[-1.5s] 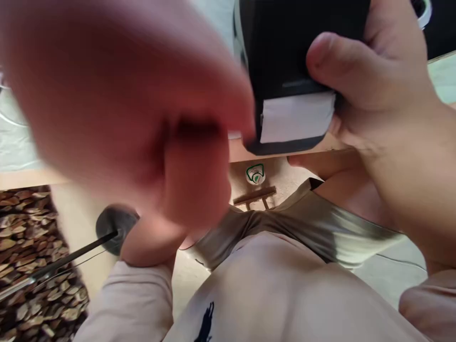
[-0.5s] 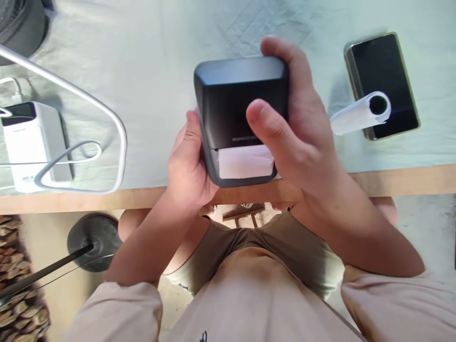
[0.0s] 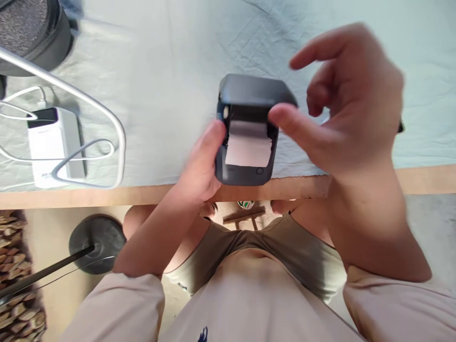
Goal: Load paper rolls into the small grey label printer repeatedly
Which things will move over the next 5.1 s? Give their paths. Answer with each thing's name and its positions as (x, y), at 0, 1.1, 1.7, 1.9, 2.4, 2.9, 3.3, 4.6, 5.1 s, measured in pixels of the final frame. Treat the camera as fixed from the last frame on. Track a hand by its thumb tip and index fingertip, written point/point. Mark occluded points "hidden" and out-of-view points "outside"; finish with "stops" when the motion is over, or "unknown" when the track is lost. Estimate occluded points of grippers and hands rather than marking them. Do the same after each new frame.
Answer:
small grey label printer: (249, 131) (245, 125) (228, 120) (230, 121) (233, 121) (233, 120) (244, 125) (244, 133) (244, 147)
white paper roll with narrow core: (249, 143) (326, 81) (290, 137) stops
white paper roll with wide black core: (348, 118) (348, 118) (348, 118) (348, 118) (374, 96) (383, 70) (285, 103) (248, 156) (240, 189)
left hand: (217, 107)/(246, 116) (214, 111)/(238, 127) (195, 108)/(228, 114) (190, 108)/(229, 113) (191, 107)/(237, 112) (196, 108)/(234, 117) (220, 116)/(232, 122) (250, 156)/(232, 121) (229, 136)/(242, 137)
right hand: (261, 105)/(279, 78) (310, 120)/(319, 65) (280, 150)/(278, 125) (345, 137)/(381, 82) (342, 118)/(414, 33) (366, 90)/(400, 42) (278, 95)/(286, 61) (295, 89)/(294, 34) (240, 163)/(224, 118)

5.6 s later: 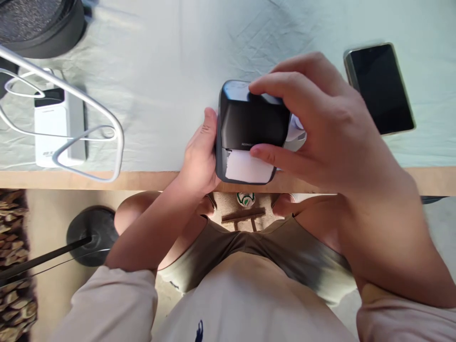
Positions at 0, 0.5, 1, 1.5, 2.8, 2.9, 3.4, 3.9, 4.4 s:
small grey label printer: (251, 130) (253, 117) (259, 114) (258, 113) (257, 112) (258, 112) (254, 117) (255, 126) (254, 116)
white paper roll with narrow core: (296, 129) (296, 129) (296, 129) (296, 129) (369, 87) (380, 80) (264, 114) (274, 110) (261, 119)
white paper roll with wide black core: (249, 165) (251, 137) (261, 141) (432, 44) (362, 117) stops
left hand: (210, 92)/(247, 104) (215, 97)/(242, 108) (243, 110)/(250, 118) (219, 105)/(248, 109) (234, 104)/(247, 119) (233, 103)/(247, 120) (236, 102)/(248, 115) (240, 103)/(251, 116) (243, 97)/(248, 115)
right hand: (252, 147)/(241, 96) (273, 94)/(276, 73) (268, 128)/(267, 115) outside/(387, 19) unknown

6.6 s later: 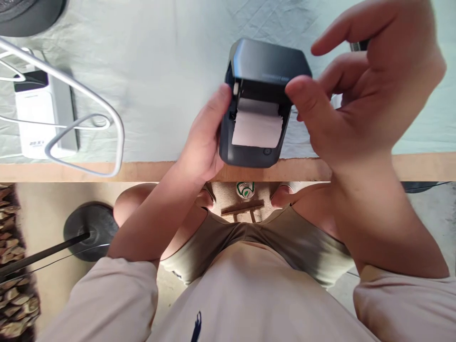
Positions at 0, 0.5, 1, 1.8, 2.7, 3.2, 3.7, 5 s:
small grey label printer: (258, 105) (269, 102) (251, 93) (250, 93) (253, 92) (253, 92) (258, 96) (269, 117)
white paper roll with narrow core: (257, 122) (266, 127) (280, 120) (308, 108) stops
white paper roll with wide black core: (369, 98) (369, 98) (369, 98) (369, 98) (339, 108) (354, 102) (366, 58) (268, 151)
left hand: (225, 75)/(254, 80) (255, 91)/(262, 97) (220, 79)/(236, 92) (222, 79)/(240, 85) (222, 80)/(245, 82) (230, 75)/(247, 79) (243, 76)/(245, 83) (267, 146)/(236, 67)
right hand: (281, 78)/(300, 60) (265, 123)/(268, 103) unknown

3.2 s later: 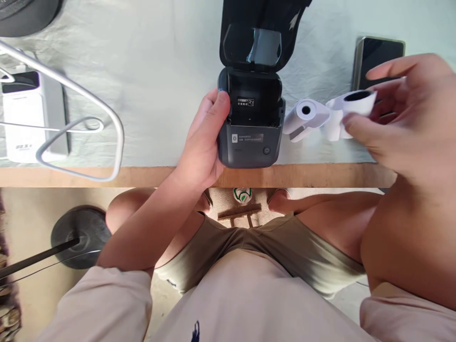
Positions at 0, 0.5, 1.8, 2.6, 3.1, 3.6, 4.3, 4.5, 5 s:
small grey label printer: (252, 100) (257, 105) (267, 125) (267, 134) (267, 128) (270, 112) (258, 107) stops
white paper roll with wide black core: (351, 112) (365, 75) (266, 159) (260, 164) (257, 166) (272, 138) (375, 89) (394, 80) (347, 92)
left hand: (229, 83)/(246, 88) (241, 85)/(243, 91) (265, 154)/(234, 74) unknown
right hand: (328, 115)/(355, 79) (347, 83)/(336, 71) (344, 103)/(327, 71) (276, 150)/(270, 106) (266, 160)/(276, 108) (297, 126)/(288, 116) unknown

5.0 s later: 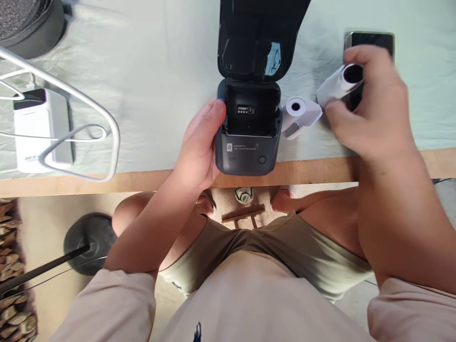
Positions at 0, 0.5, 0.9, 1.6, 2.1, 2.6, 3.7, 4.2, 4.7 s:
small grey label printer: (249, 106) (252, 107) (254, 111) (252, 113) (253, 110) (260, 131) (258, 116) (258, 112) (249, 112)
white paper roll with narrow core: (297, 114) (293, 113) (321, 89) (263, 107) (255, 126) (261, 161) (258, 138) (257, 135) (349, 85)
white paper roll with wide black core: (341, 85) (353, 88) (353, 88) (353, 88) (353, 88) (353, 88) (353, 88) (353, 88) hidden
left hand: (222, 96)/(243, 109) (225, 96)/(241, 105) (230, 94)/(242, 111) (235, 100)/(242, 103) (254, 133)/(242, 98) (259, 171)/(223, 70) (221, 92)/(238, 91) (242, 105)/(245, 93) (231, 99)/(240, 89)
right hand: (325, 102)/(338, 59) (285, 125)/(281, 102) (305, 113)/(306, 75) (266, 111)/(253, 96) (265, 138)/(265, 137) (291, 113)/(292, 48) (269, 123)/(285, 70) (259, 134)/(257, 115) (313, 99)/(304, 55)

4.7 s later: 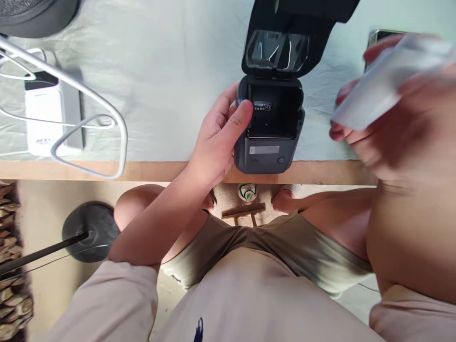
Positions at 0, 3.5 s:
small grey label printer: (271, 106) (260, 132)
left hand: (258, 90)/(261, 82) (272, 142)/(264, 82)
right hand: (346, 95)/(336, 50) (223, 83)/(246, 86)

